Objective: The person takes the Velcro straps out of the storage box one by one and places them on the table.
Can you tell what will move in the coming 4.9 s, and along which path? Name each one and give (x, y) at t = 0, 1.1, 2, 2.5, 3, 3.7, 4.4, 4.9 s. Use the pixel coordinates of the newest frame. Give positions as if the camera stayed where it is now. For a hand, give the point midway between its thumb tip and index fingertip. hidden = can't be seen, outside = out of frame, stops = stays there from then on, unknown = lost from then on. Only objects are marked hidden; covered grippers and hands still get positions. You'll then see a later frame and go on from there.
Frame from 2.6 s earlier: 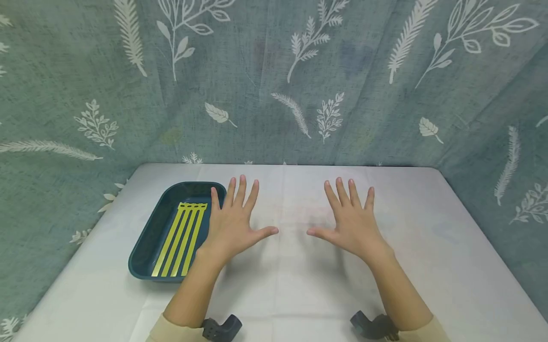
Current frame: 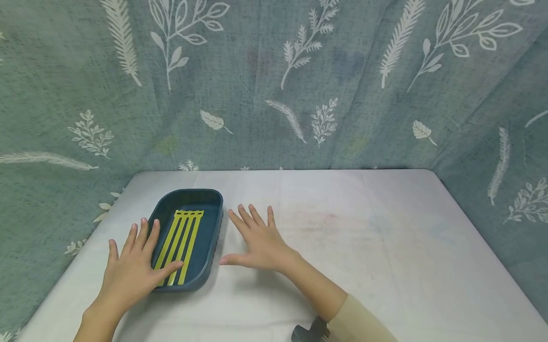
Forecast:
dark teal storage box: (176, 240) (175, 240) (178, 241) (186, 240) (194, 239) (207, 240) (223, 241) (234, 242)
left hand: (161, 240) (134, 251) (135, 254) (144, 254) (153, 252) (168, 254) (184, 255) (196, 256)
right hand: (216, 233) (204, 241) (200, 241) (208, 241) (217, 239) (231, 241) (247, 243) (259, 244)

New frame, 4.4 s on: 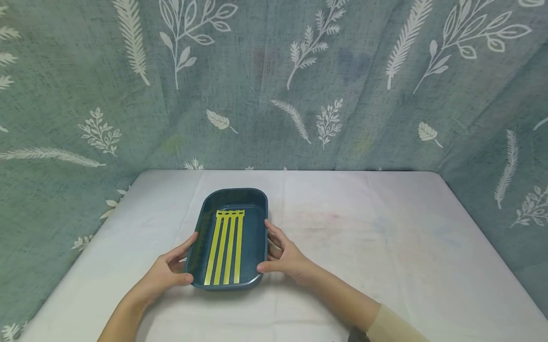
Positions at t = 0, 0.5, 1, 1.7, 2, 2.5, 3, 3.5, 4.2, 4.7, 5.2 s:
dark teal storage box: (228, 238) (239, 240) (246, 241) (261, 241) (266, 240) (276, 242) (289, 240) (295, 241) stops
left hand: (189, 252) (200, 253) (206, 256) (220, 256) (225, 256) (234, 254) (248, 250) (254, 250) stops
right hand: (251, 241) (263, 243) (269, 244) (282, 245) (289, 246) (297, 248) (310, 248) (317, 249) unknown

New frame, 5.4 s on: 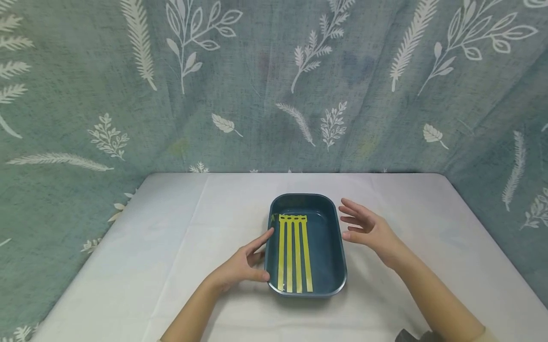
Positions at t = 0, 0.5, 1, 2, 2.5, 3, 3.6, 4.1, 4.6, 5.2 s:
yellow Velcro strap: (282, 252) (282, 252) (282, 252) (282, 252) (282, 252) (283, 251) (283, 250) (278, 244) (278, 233) (286, 223)
right hand: (330, 217) (319, 202) (302, 191) (272, 204) (270, 219) (270, 226) (270, 227) (267, 220) (266, 207) (270, 195)

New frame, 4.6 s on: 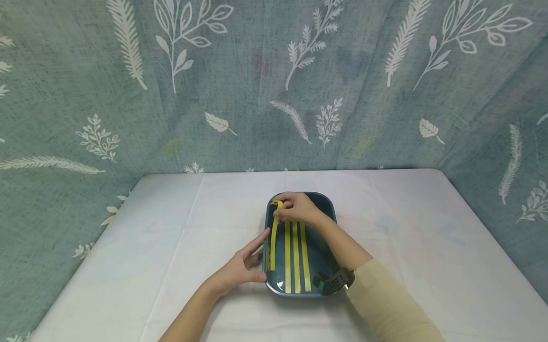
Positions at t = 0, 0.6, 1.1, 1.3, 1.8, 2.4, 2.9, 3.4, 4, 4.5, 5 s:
yellow Velcro strap: (274, 234) (282, 223) (283, 219) (287, 217) (302, 210) (325, 206) (348, 216) (361, 230) (363, 244) (357, 245) (354, 247)
right hand: (263, 207) (267, 194) (268, 195) (271, 193) (287, 185) (309, 180) (331, 191) (343, 207) (346, 222) (340, 224) (339, 228)

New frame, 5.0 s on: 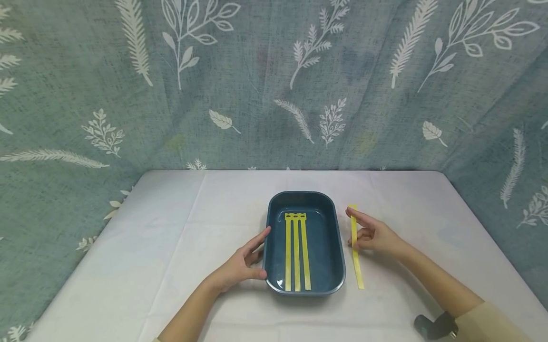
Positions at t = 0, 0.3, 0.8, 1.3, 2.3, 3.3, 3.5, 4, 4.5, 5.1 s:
right hand: (339, 227) (339, 230) (339, 234) (339, 234) (332, 206) (310, 183) (299, 184) (279, 198) (273, 214) (274, 222)

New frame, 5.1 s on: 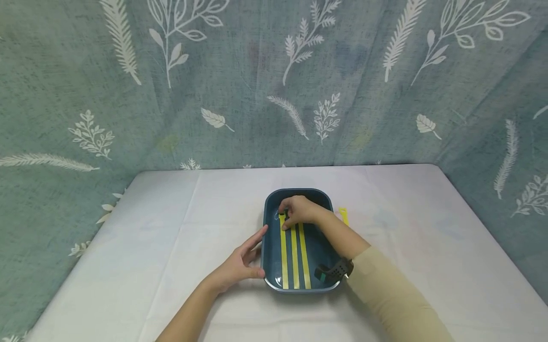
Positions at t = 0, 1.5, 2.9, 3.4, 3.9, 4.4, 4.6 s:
yellow Velcro strap: (283, 250) (282, 243) (275, 214) (281, 207) (290, 201) (303, 197) (311, 198)
right hand: (271, 220) (262, 219) (261, 191) (268, 183) (277, 177) (288, 173) (297, 172)

